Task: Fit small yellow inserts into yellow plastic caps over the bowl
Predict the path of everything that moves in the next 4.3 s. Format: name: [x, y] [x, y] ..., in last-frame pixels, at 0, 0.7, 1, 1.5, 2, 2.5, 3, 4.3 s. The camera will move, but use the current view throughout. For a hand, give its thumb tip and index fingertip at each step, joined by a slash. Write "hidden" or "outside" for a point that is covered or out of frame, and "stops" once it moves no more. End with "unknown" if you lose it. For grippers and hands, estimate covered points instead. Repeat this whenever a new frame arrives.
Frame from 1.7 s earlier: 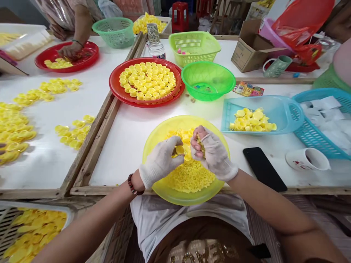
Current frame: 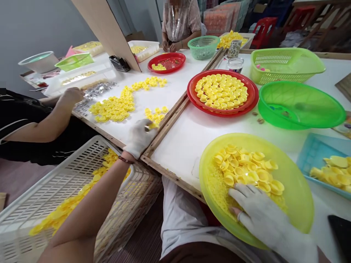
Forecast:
handful of small yellow inserts: hidden [266, 192] [275, 189] [284, 181] [300, 184] [296, 183] [265, 184] hidden
yellow plastic cap: [148, 128] [150, 135] [150, 135] [150, 135] [150, 135] [150, 135] [150, 135] hidden
yellow plastic cap: hidden hidden [216, 163] [231, 178] [234, 179] [236, 179] [229, 172] hidden
left hand: [158, 130]/[155, 126] [222, 160]/[226, 162] [232, 167]/[230, 167] [259, 177]/[250, 179] [255, 198]/[256, 195] [274, 189]/[260, 191] [256, 180]/[250, 186] [176, 131]/[177, 131]
right hand: [236, 204]/[228, 195] [257, 169]/[252, 180] [268, 165]/[262, 175] [298, 156]/[282, 169] [314, 160]/[300, 172] [315, 163]/[296, 174] [253, 185]/[260, 182] [229, 203]/[234, 210]

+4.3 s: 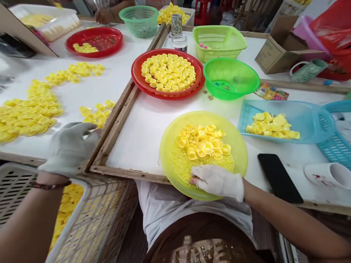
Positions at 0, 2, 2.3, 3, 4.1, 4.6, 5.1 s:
handful of small yellow inserts: hidden hidden [219, 162] [225, 147] [225, 153] [216, 159] [209, 165]
yellow plastic cap: hidden hidden hidden [190, 148] [193, 158] hidden hidden
right hand: [192, 179]/[197, 182] [194, 184]/[203, 189] [205, 146]/[210, 157] [223, 129]/[221, 140] [218, 143]/[221, 154] [195, 184]/[199, 187] [198, 161]/[207, 168]

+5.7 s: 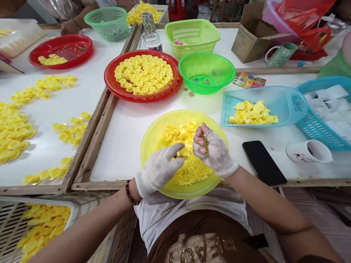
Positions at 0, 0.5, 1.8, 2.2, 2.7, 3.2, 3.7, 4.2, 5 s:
handful of small yellow inserts: [205, 143] [195, 140] hidden hidden hidden hidden [194, 149] [200, 144] [183, 142]
yellow plastic cap: [180, 153] [187, 156] [183, 155] [177, 161] [122, 167] [68, 174] [12, 181] stops
left hand: [179, 159]/[179, 162] [182, 159]/[176, 169] [182, 159]/[180, 148] [175, 165]/[177, 153] unknown
right hand: [202, 123]/[200, 135] [198, 116]/[194, 132] [185, 148]/[185, 155] [180, 149]/[185, 158] [179, 169]/[178, 173] [177, 178]/[182, 179] [189, 137]/[187, 145] [194, 126]/[195, 136] [182, 123]/[183, 134]

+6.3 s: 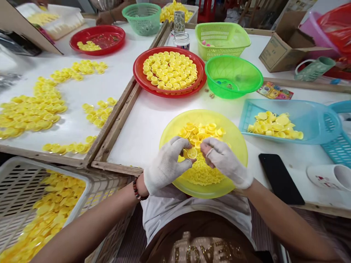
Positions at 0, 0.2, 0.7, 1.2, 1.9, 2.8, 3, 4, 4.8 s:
handful of small yellow inserts: hidden hidden [205, 157] [201, 165] hidden [219, 147] [219, 148] hidden hidden
yellow plastic cap: [192, 153] [193, 156] [190, 154] [82, 127] hidden hidden hidden hidden hidden
yellow plastic cap: hidden hidden hidden hidden hidden [204, 158] [205, 160] [187, 153] hidden
left hand: [192, 159]/[191, 152] [190, 159]/[191, 155] [188, 159]/[187, 154] [92, 130]/[89, 124] [106, 122]/[103, 120] [203, 164]/[202, 159] [203, 165]/[202, 160] [187, 160]/[187, 150] [88, 131]/[82, 135]
right hand: [199, 147]/[204, 152] [196, 155]/[199, 155] [200, 154]/[198, 153] [199, 164]/[194, 165] [189, 173]/[190, 169] [223, 128]/[219, 139] [223, 130]/[218, 139] [203, 147]/[200, 155] [188, 172]/[190, 169]

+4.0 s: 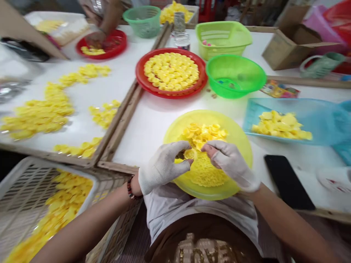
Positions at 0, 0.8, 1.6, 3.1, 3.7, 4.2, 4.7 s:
yellow plastic cap: hidden hidden hidden [205, 157] [192, 151] [71, 140] hidden
left hand: [189, 161]/[189, 151] [95, 133]/[89, 137] [203, 151]/[200, 147] [205, 151]/[202, 159] [183, 148]/[182, 138] [56, 184]/[62, 182] [82, 182]/[86, 179]
right hand: [205, 148]/[203, 156] [191, 173]/[193, 170] [218, 133]/[218, 144] [208, 152]/[211, 157] [196, 154]/[192, 149] [73, 144]/[71, 139] [63, 142]/[55, 144]

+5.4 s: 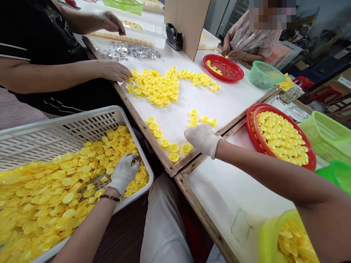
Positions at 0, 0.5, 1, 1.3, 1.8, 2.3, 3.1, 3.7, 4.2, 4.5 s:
yellow plastic cap: [165, 144] [165, 144] [165, 144] [165, 144] [165, 144] [165, 144] [165, 144] [159, 136] [155, 130] [155, 130]
yellow plastic cap: [174, 148] [174, 148] [174, 148] [174, 148] [174, 148] [174, 148] [174, 148] [165, 141] [159, 136] [159, 136]
right hand: [194, 137]/[190, 139] [181, 137]/[179, 138] [184, 133]/[182, 136] [186, 128]/[183, 130] [164, 135]/[159, 130] [156, 128]/[149, 120] [185, 143]/[170, 144] [171, 140]/[162, 139] [189, 145]/[187, 144] [188, 146]/[186, 147]

